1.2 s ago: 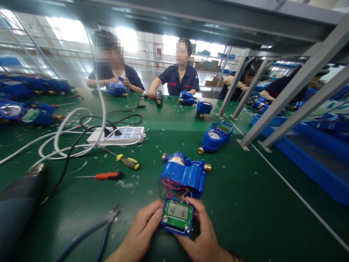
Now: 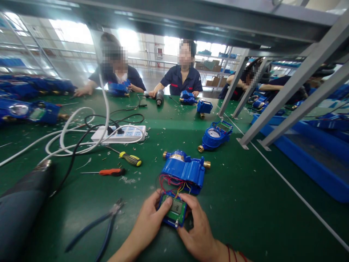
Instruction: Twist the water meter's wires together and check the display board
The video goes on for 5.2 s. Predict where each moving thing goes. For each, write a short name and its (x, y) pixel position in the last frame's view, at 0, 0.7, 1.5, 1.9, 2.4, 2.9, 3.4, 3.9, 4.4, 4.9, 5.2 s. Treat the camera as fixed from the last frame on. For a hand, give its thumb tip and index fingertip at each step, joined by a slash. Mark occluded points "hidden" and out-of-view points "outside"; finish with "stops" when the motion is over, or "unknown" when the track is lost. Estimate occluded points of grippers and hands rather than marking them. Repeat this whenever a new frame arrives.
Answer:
left hand: (171, 198)/(173, 188) (175, 198)/(172, 188) (164, 197)/(164, 208) (163, 198)/(162, 205) (158, 198)/(158, 204) (155, 189)/(156, 193) (163, 198)/(162, 207) (160, 191)/(160, 206) (162, 202)/(163, 196) (163, 207)/(164, 194) (163, 203)/(165, 196)
right hand: (184, 222)/(181, 197) (186, 217)/(180, 198) (181, 225)/(178, 196) (180, 224)/(179, 194) (177, 225)/(180, 196) (174, 228)/(182, 197) (176, 228)/(184, 195) (175, 230)/(185, 195) (188, 215)/(183, 192) (182, 215)/(174, 197) (181, 216)/(173, 195)

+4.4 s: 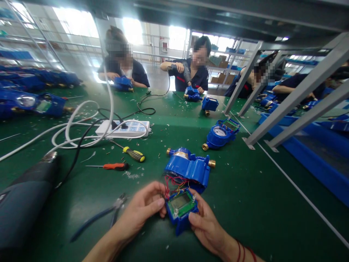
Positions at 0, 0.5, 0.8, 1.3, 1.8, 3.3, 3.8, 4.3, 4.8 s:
LCD display board in blue housing: (181, 207) (179, 208) (178, 209) (179, 210) (177, 212) (178, 220) (180, 220) (181, 221) (180, 223)
left hand: (166, 200)/(167, 194) (167, 205)/(168, 191) (167, 201)/(169, 194) (166, 200)/(167, 201) (168, 197)/(165, 202) (175, 208)/(178, 205) (177, 208)/(181, 203) (176, 208)/(179, 205) (175, 211)/(175, 213)
right hand: (192, 215)/(187, 191) (187, 215)/(178, 195) (186, 216)/(177, 193) (186, 225)/(184, 192) (178, 234)/(184, 194) (190, 198)/(182, 200) (187, 203)/(184, 201) (186, 201)/(185, 205) (182, 201)/(180, 207)

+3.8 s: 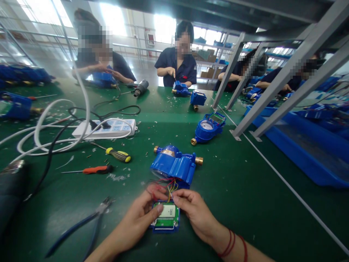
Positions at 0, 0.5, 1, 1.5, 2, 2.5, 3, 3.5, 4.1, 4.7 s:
LCD display board in blue housing: (166, 217) (167, 218) (165, 221) (163, 218) (166, 217) (168, 216) (176, 218) (172, 214) (175, 214) (180, 213)
left hand: (163, 206)/(167, 200) (162, 206)/(165, 203) (161, 209)/(162, 210) (161, 203)/(159, 202) (162, 202)/(165, 199) (163, 200)/(163, 191) (174, 200)/(171, 199) (172, 191)/(171, 197) (171, 193)/(169, 196) (168, 188)/(167, 192)
right hand: (173, 199)/(171, 198) (171, 198)/(172, 202) (166, 198)/(166, 204) (176, 197)/(175, 196) (175, 200)/(179, 197) (179, 198)/(184, 196) (178, 208)/(184, 195) (173, 210)/(176, 198) (177, 201)/(173, 200) (175, 235)/(180, 194)

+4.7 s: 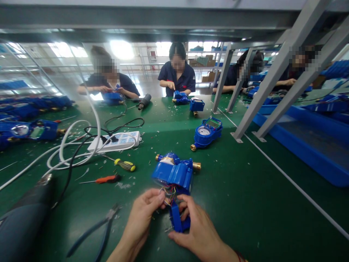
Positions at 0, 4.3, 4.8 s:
dark blue-grey heat gun: (25, 220) hidden (27, 231)
right hand: (173, 239)/(178, 200) (184, 218)/(183, 205) (184, 212)/(183, 198)

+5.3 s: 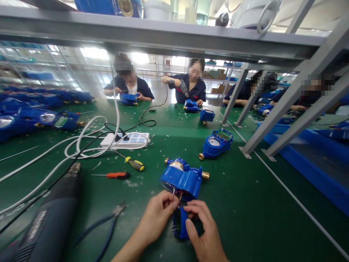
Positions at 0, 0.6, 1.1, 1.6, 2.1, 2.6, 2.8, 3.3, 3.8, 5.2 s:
LCD display board in blue housing: (182, 222) (177, 225) (173, 222) (172, 224) (171, 224) (172, 224) (171, 225) (175, 224) (174, 227) (170, 227)
left hand: (178, 200)/(178, 207) (172, 203)/(170, 198) (164, 203)/(159, 197) (164, 202)/(158, 197) (168, 203)/(167, 202) (166, 206)/(165, 205) (166, 207)/(165, 206) (168, 200)/(169, 201) (169, 204)/(170, 204) (166, 201)/(164, 198)
right hand: (188, 219)/(185, 209) (176, 205)/(172, 205) (172, 202)/(168, 204) (172, 203)/(169, 206) (173, 206)/(171, 207) (174, 207)/(172, 208) (174, 208)/(171, 208) (176, 204)/(175, 204) (175, 205)/(171, 207) (172, 205)/(170, 208)

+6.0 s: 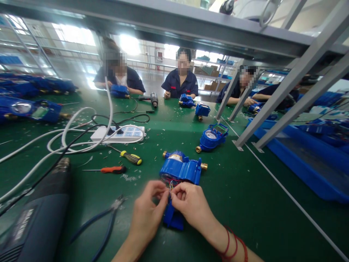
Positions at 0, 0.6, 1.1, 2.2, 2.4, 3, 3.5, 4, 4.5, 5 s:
left hand: (168, 192)/(164, 189) (170, 194)/(169, 197) (173, 196)/(173, 198) (174, 194)/(174, 200) (173, 194)/(173, 200) (172, 191)/(171, 196) (168, 188)/(167, 194) (170, 193)/(171, 194) (171, 194)/(172, 190) (166, 194)/(168, 196)

